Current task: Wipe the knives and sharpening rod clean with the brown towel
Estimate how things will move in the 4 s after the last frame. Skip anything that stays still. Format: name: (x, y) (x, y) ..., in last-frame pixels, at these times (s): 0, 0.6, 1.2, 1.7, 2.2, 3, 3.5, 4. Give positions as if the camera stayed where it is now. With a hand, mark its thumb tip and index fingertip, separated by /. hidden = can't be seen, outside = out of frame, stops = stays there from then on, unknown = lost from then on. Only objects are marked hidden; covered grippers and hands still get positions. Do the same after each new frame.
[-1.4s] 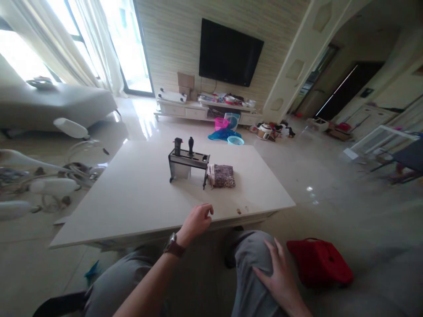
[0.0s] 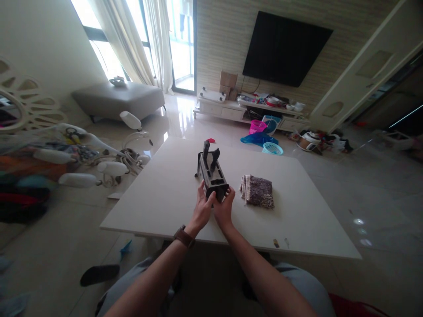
black knife block with knives: (211, 178) (205, 177) (209, 181) (208, 183) (207, 186) (199, 176) stops
black-handled sharpening rod: (211, 170) (206, 167) (212, 166) (211, 167) (209, 168) (201, 163) (204, 148) (204, 163)
right hand: (213, 193)/(226, 186) (216, 207)/(221, 197) (237, 295)/(239, 282) outside outside (208, 162)/(214, 151) (213, 122)/(215, 118) (210, 159)/(216, 152)

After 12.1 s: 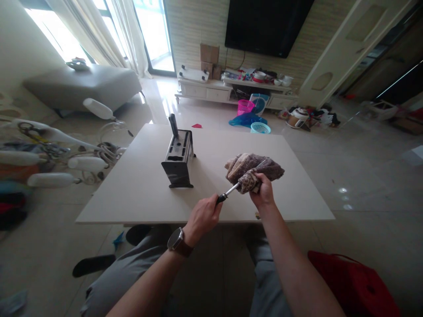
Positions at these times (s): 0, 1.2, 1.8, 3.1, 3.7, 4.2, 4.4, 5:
black-handled sharpening rod: (234, 188) (238, 182) (235, 178) (237, 177) (237, 178) (240, 180) (241, 181) (234, 184)
brown patterned towel: (254, 170) (245, 175) (232, 182) (239, 175) (235, 179) (237, 178) (250, 174) (252, 173)
left hand: (221, 203)/(219, 207) (220, 202)/(219, 205) (218, 199)/(217, 202) (218, 198)/(219, 198) (214, 198)/(218, 195) (215, 197)/(219, 196) (215, 197)/(219, 196) (216, 194)/(217, 191)
right hand: (251, 174)/(253, 172) (246, 177)/(247, 175) (232, 185)/(234, 181) (235, 182)/(239, 177) (231, 190)/(234, 182) (232, 190)/(237, 183) (245, 183)/(251, 179) (249, 178)/(253, 176)

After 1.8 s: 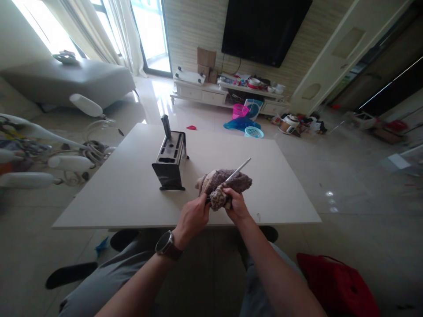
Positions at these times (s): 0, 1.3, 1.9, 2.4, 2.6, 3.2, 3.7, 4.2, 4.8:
brown patterned towel: (223, 186) (230, 179) (226, 183) (228, 182) (241, 178) (242, 176) (245, 174) (239, 177) (235, 180)
left hand: (208, 202)/(208, 205) (209, 201)/(209, 202) (204, 201)/(208, 199) (205, 201)/(210, 199) (205, 200)/(209, 199) (207, 198)/(208, 194) (204, 196)/(204, 198) (208, 199)/(206, 201) (210, 203)/(208, 200)
right hand: (223, 188)/(226, 184) (226, 185)/(230, 181) (222, 194)/(225, 186) (222, 194)/(227, 186) (236, 186)/(241, 182) (240, 181)/(244, 179) (240, 178)/(245, 176) (235, 179)/(239, 177) (231, 183)/(235, 180)

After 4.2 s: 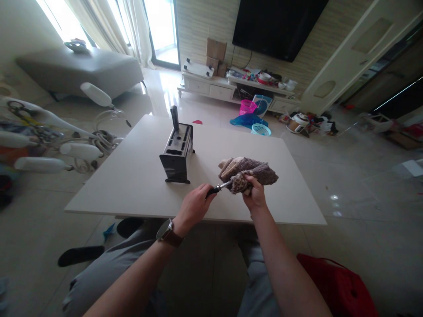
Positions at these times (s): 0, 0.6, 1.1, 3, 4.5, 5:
black-handled sharpening rod: (230, 183) (234, 183) (237, 180) (225, 178) hidden (224, 177)
brown patterned towel: (248, 173) (244, 176) (242, 176) (281, 169) (223, 177) (255, 169)
right hand: (244, 175)/(248, 174) (240, 179)/(244, 177) (239, 180)/(244, 177) (266, 174)/(275, 170) (234, 192)/(228, 172) (242, 179)/(246, 175)

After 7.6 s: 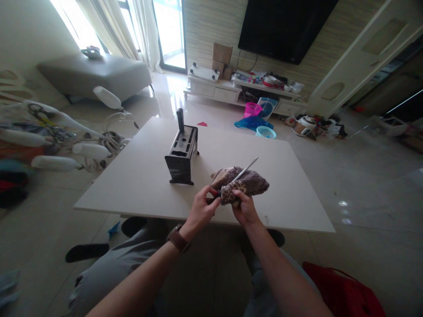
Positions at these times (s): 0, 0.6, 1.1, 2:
black-handled sharpening rod: (232, 182) (229, 184) (239, 187) (211, 171)
brown patterned towel: (240, 183) (236, 186) (259, 178) (250, 177)
left hand: (223, 197)/(216, 198) (218, 199)/(220, 200) (223, 201)/(221, 202) (214, 183)/(214, 198)
right hand: (232, 189)/(235, 184) (227, 192)/(231, 186) (254, 178)/(258, 176) (267, 179)/(259, 174)

